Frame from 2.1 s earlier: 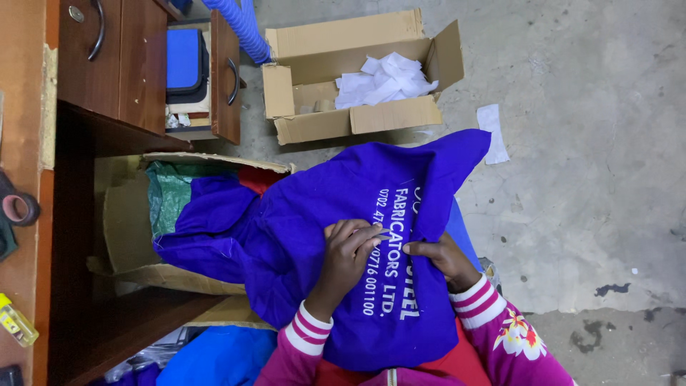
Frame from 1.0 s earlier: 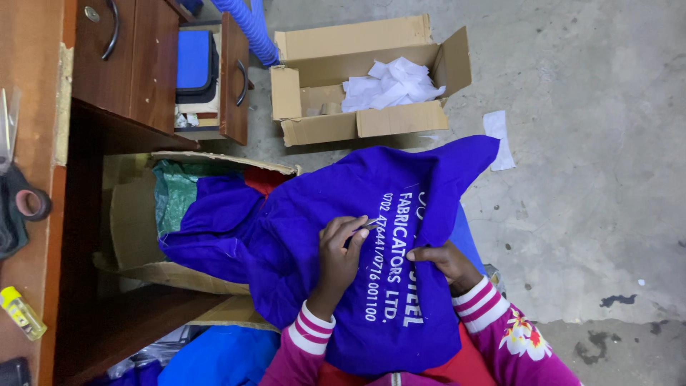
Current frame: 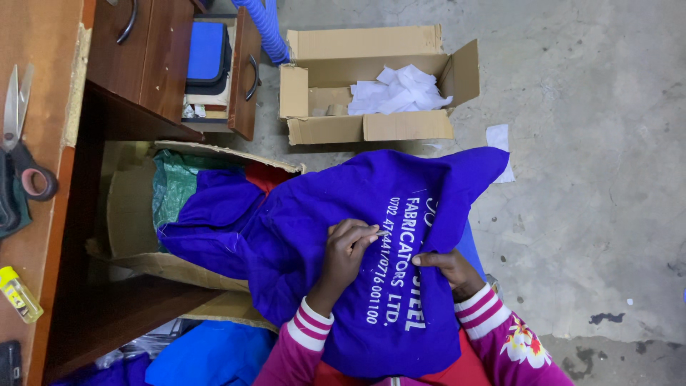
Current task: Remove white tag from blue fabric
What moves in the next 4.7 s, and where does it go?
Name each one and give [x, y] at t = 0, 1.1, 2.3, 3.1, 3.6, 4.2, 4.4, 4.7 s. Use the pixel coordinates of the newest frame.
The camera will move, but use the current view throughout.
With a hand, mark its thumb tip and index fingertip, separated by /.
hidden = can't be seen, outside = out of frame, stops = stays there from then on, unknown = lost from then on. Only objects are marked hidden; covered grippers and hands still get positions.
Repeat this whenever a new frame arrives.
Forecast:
left hand: [378, 241]/[381, 234] [380, 238]/[383, 225] [380, 235]/[382, 226] [379, 237]/[380, 228] stops
right hand: [409, 265]/[404, 239] [408, 268]/[405, 236] [406, 268]/[405, 239] [405, 268]/[404, 244] [408, 275]/[404, 249] stops

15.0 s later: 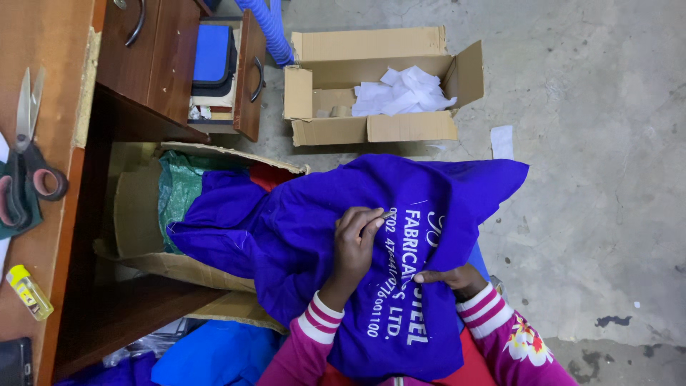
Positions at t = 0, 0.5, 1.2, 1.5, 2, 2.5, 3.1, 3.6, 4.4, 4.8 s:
small thread snips: [385, 216] [401, 218] [401, 214] [400, 214] [400, 213] [398, 208] [397, 213] [413, 293] [404, 244] [401, 224]
left hand: [382, 225]/[385, 216] [399, 231]/[400, 218] [398, 226]/[402, 213] [399, 225]/[402, 212] [399, 223]/[402, 212] [395, 220]/[396, 209] [394, 220]/[398, 212] [439, 331]/[442, 311] [382, 228]/[387, 240] [410, 239]/[405, 206]
right hand: [414, 281]/[408, 255] [416, 271]/[415, 245] [415, 275]/[413, 250] [413, 275]/[411, 252] [413, 276]/[409, 251] [414, 276]/[411, 250] [414, 275]/[412, 248] [418, 271]/[415, 254] [419, 270]/[413, 242] [415, 263]/[420, 229]

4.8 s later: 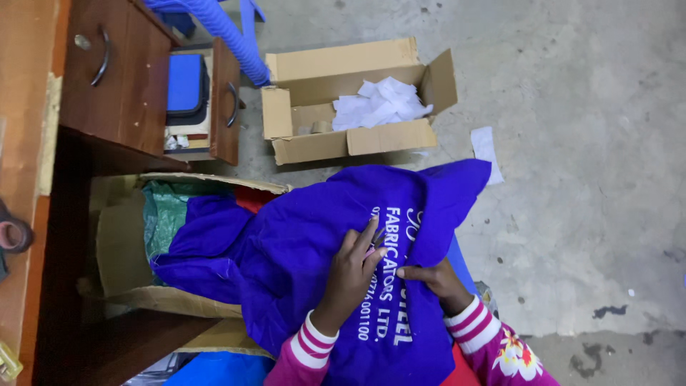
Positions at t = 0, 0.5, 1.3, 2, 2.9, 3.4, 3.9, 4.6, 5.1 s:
left hand: [386, 256]/[379, 223] [373, 259]/[378, 237] [372, 258]/[377, 239] [380, 258]/[385, 241] [372, 255]/[377, 240] [371, 262]/[376, 244] [372, 262]/[378, 246] [376, 264]/[381, 248] [377, 267]/[382, 251]

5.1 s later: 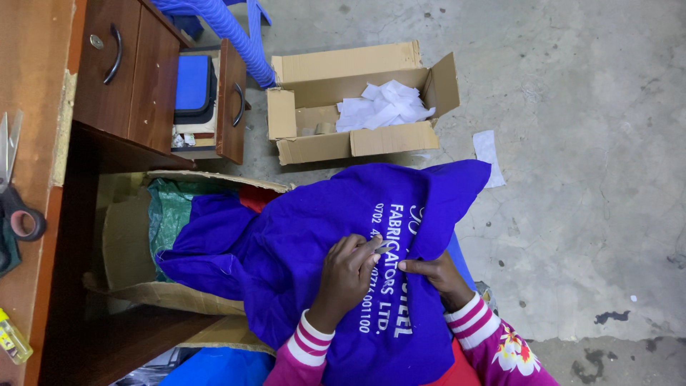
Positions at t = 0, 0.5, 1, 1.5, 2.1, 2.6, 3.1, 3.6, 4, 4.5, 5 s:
blue garment with white lettering: [342, 250] [342, 249] [341, 251] [341, 251] [325, 265] [323, 274] [315, 265] [313, 249] [314, 243] [322, 250] [324, 250]
small thread snips: [382, 248] [384, 244] [381, 245] [372, 256] hidden hidden hidden [353, 270] [354, 276] [372, 305] [372, 302]
left hand: [378, 260]/[383, 245] [381, 258]/[387, 245] [378, 258]/[383, 244] [388, 266]/[380, 239] [363, 360]/[379, 329] [343, 383]/[342, 375] [301, 253]/[299, 248] [362, 287]/[363, 257] [367, 290]/[363, 250] [380, 321]/[370, 297] [380, 320]/[370, 294]
right hand: [396, 272]/[399, 238] [396, 272]/[400, 240] [397, 272]/[399, 243] [395, 270]/[398, 239] [436, 277]/[433, 268] [376, 305]/[379, 302] [349, 271]/[347, 284] [357, 257]/[357, 261] [362, 253]/[367, 254] [379, 269]/[380, 269] [382, 270]/[385, 273]

